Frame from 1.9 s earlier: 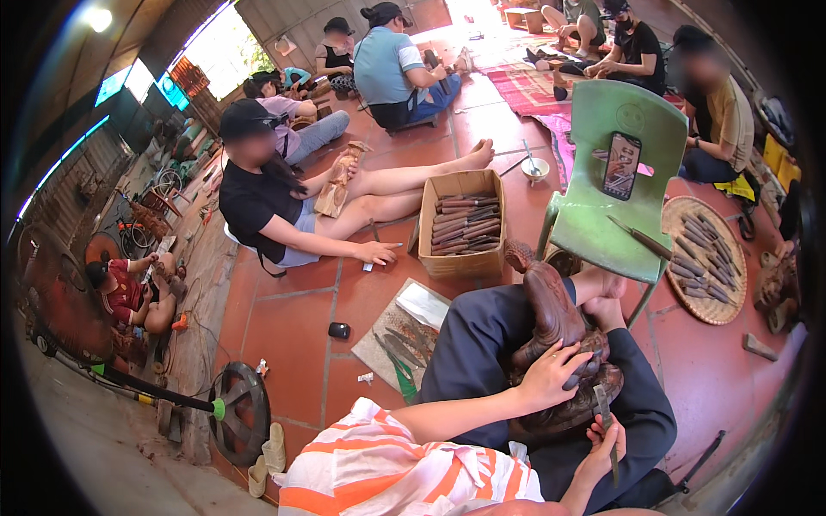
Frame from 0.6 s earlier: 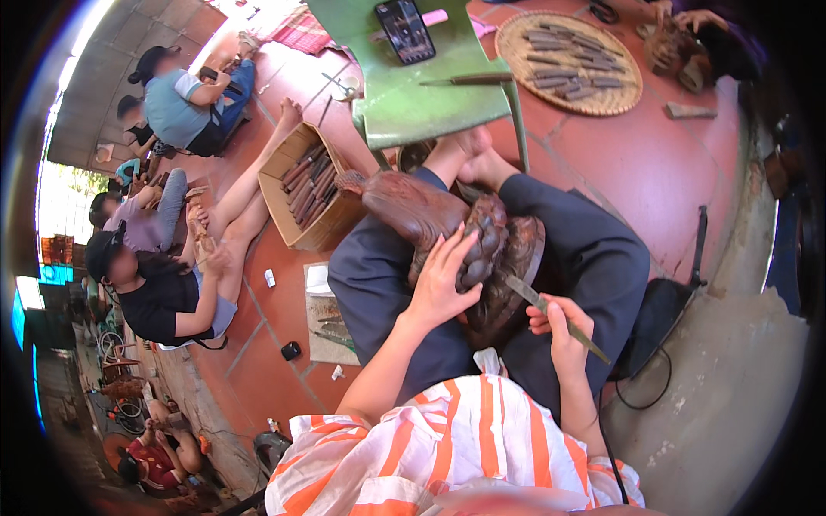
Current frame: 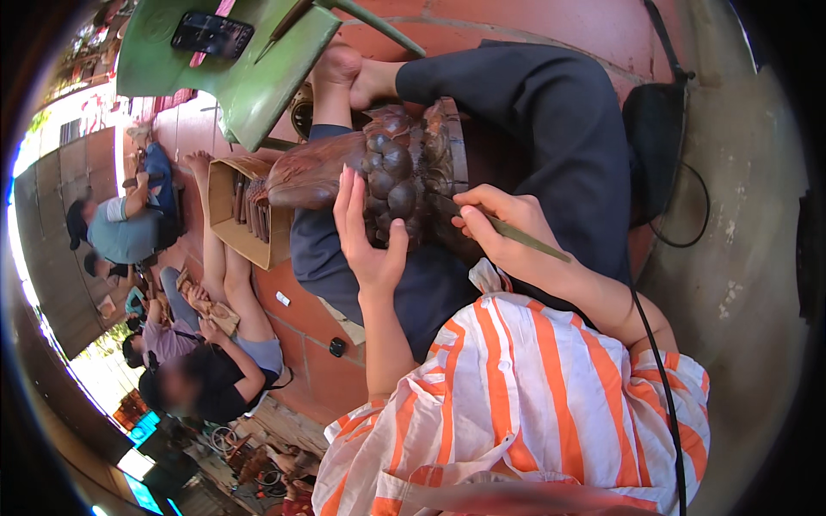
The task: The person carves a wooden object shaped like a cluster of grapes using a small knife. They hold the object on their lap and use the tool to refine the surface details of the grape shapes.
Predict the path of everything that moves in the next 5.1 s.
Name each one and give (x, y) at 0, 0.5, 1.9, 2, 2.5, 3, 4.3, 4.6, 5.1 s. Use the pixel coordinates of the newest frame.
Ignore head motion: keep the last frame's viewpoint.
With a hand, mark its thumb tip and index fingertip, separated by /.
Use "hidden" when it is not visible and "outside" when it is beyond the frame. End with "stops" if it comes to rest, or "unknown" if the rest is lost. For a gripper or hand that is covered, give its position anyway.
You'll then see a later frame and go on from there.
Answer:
flat metal carving knife: (501, 227) (451, 219) (471, 259) (480, 244) (459, 224) (454, 217) (465, 222) (458, 226) (464, 230)
left hand: (403, 220)/(367, 173) (553, 269)/(539, 254) (557, 333)/(549, 315) (535, 311)/(524, 298) (431, 221)/(447, 226) (435, 218)/(443, 221) (435, 219)/(440, 219) (439, 223)/(440, 222) (439, 217)/(447, 229)
right hand: (469, 211)/(459, 201) (450, 224)/(445, 216) (465, 250)/(479, 266) (471, 243)/(479, 253) (465, 229)/(478, 238) (460, 228)/(474, 237) (478, 228)/(491, 241) (472, 240)/(479, 250) (480, 238)/(493, 253)

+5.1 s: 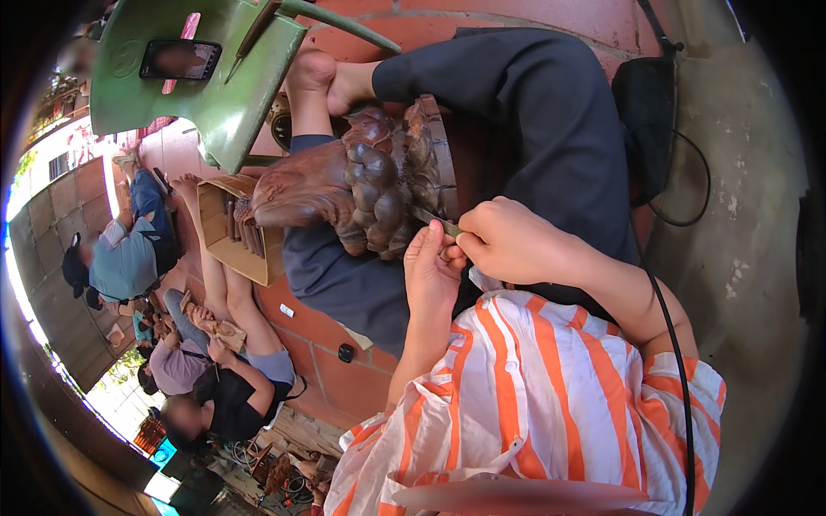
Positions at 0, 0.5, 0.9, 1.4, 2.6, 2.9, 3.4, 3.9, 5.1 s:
left hand: (429, 221)/(439, 233) (421, 217)/(432, 229) (433, 229)/(444, 237) (432, 231)/(443, 242) (422, 236)/(435, 246) (428, 223)/(440, 230) stops
right hand: (473, 241)/(488, 254) (464, 239)/(479, 250) (477, 250)/(489, 260) (475, 251)/(493, 262) (467, 260)/(478, 268) (469, 246)/(482, 253) (467, 246)/(479, 252) (465, 246)/(482, 254) (474, 245)/(490, 254)

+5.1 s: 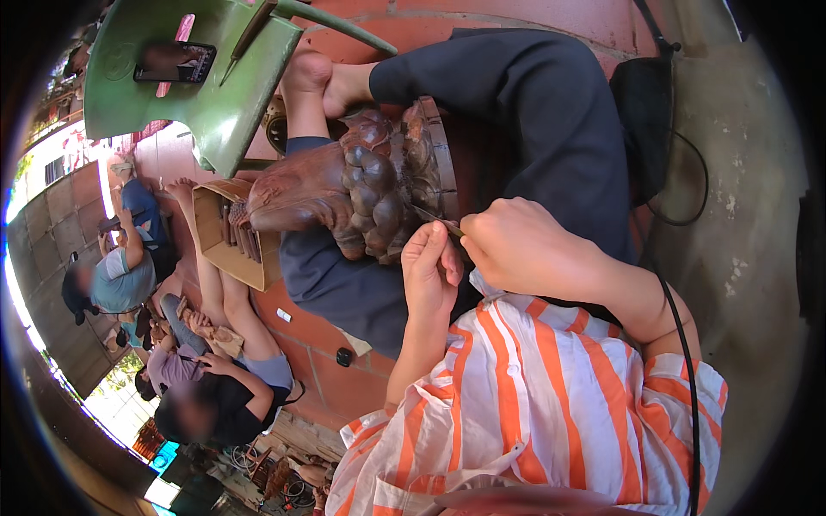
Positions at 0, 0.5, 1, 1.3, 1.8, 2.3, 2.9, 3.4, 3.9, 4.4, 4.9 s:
flat metal carving knife: (457, 231) (452, 226) (449, 223) (452, 237) (455, 232) (458, 231) (446, 227) (453, 248) (456, 256) (458, 243) (461, 236)
left hand: (430, 220)/(445, 232) (428, 222)/(444, 229) (428, 217)/(442, 225) (426, 236)/(443, 242) (429, 225)/(446, 229) (432, 228)/(451, 234) (427, 222)/(448, 227) (430, 237)/(451, 239) (431, 244)/(453, 249) (434, 236)/(453, 243) (433, 230)/(450, 241)
right hand: (475, 245)/(491, 253) (475, 248)/(485, 252) (468, 248)/(483, 250) (484, 265)/(486, 270) (480, 257)/(484, 258) (476, 252)/(492, 254) (463, 247)/(484, 248) (488, 266)/(488, 269) (496, 265)/(496, 273) (496, 264)/(500, 269) (489, 255)/(497, 260)

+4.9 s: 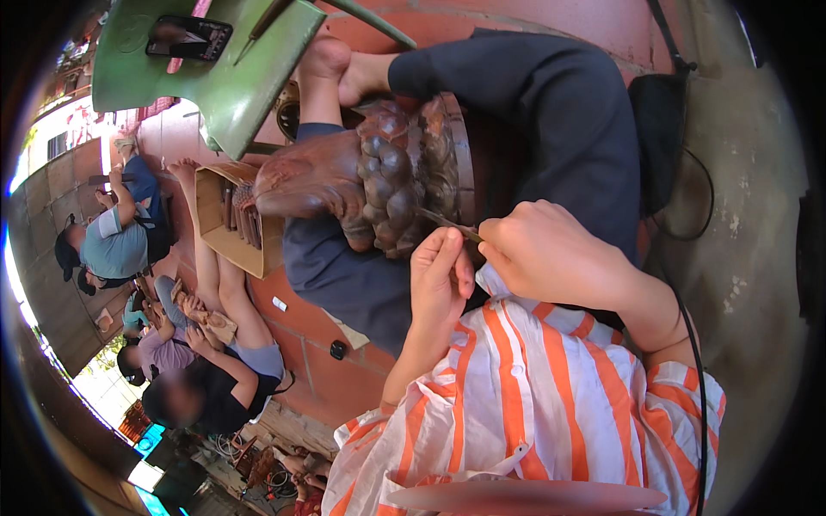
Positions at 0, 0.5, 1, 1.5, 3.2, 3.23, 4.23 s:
flat metal carving knife: (474, 236) (473, 227) (465, 231) (465, 254) (455, 243) stops
left hand: (445, 228)/(462, 241) (448, 224)/(468, 229) (444, 220)/(463, 223) (448, 246)/(465, 252) (435, 236)/(438, 235) stops
right hand: (501, 258)/(509, 263) (498, 260)/(499, 261) (490, 264)/(491, 261) (499, 285)/(497, 285) (464, 254)/(474, 263) (464, 255)/(474, 264) (474, 255)/(485, 266)

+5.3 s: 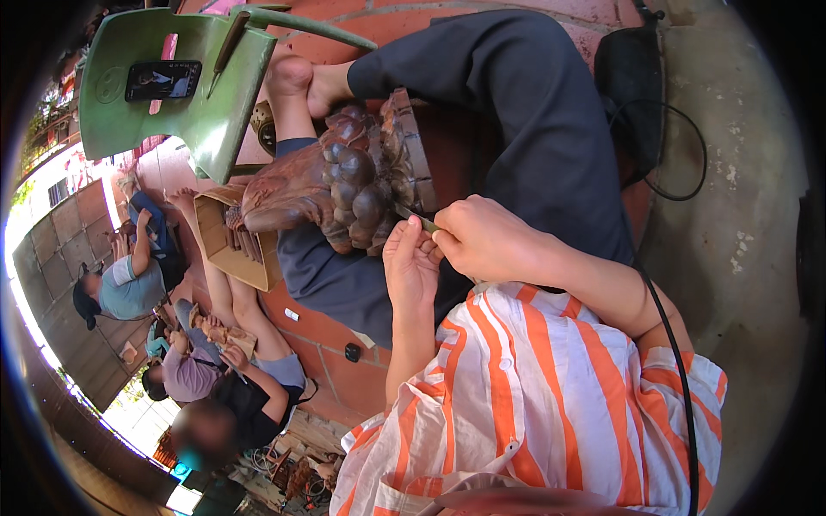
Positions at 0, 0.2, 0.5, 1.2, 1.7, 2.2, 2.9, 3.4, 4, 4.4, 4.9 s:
flat metal carving knife: (431, 228) (439, 251) (438, 230) (443, 252) (431, 234) (434, 232) (431, 264) (424, 259) (449, 241) (460, 250) (470, 161)
left hand: (404, 219)/(414, 229) (403, 245)/(413, 250) (411, 223)/(425, 230) (418, 245)/(433, 249) (409, 229)/(424, 232) (413, 227)/(426, 234) (406, 251)/(420, 258) (405, 259)/(416, 266) (420, 235)/(435, 236) (402, 237)/(419, 236) (390, 208)/(316, 196)
right hand: (445, 236)/(461, 245) (458, 254)/(472, 260) (452, 240)/(467, 251) (459, 261)/(474, 268) (443, 243)/(461, 252) (446, 242)/(460, 253) (447, 264)/(461, 269) (440, 275)/(457, 279) (459, 255)/(475, 261) (484, 242)/(451, 224) (463, 180)/(441, 153)

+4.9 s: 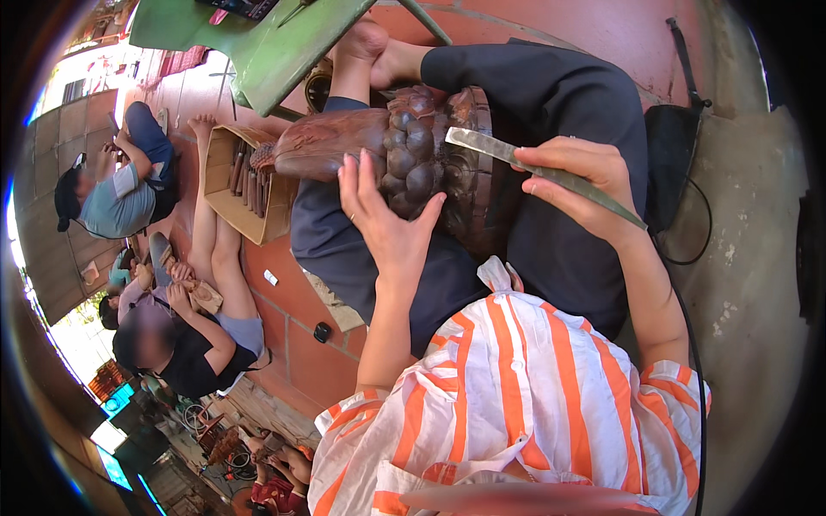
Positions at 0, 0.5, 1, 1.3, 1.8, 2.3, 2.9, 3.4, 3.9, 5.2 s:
flat metal carving knife: (542, 170) (518, 203) (513, 210) (517, 201) (521, 186) (518, 187) (517, 194) (513, 190) (560, 98) (466, 224)
left hand: (432, 192)/(370, 154) (424, 204)/(388, 147) (421, 195)/(405, 142) (417, 193)/(409, 145) (431, 197)/(403, 145) (409, 184)/(395, 147) (419, 189)/(383, 140) (427, 189)/(373, 142) (424, 186)/(388, 138) (436, 209)/(445, 219)
right hand: (529, 185)/(519, 154) (501, 210)/(499, 193) (502, 208)/(492, 199) (503, 205)/(491, 194) (506, 198)/(496, 184) (500, 191)/(488, 176) (500, 199)/(488, 188) (500, 197)/(486, 183) (548, 97)/(525, 85) (477, 228)/(484, 240)

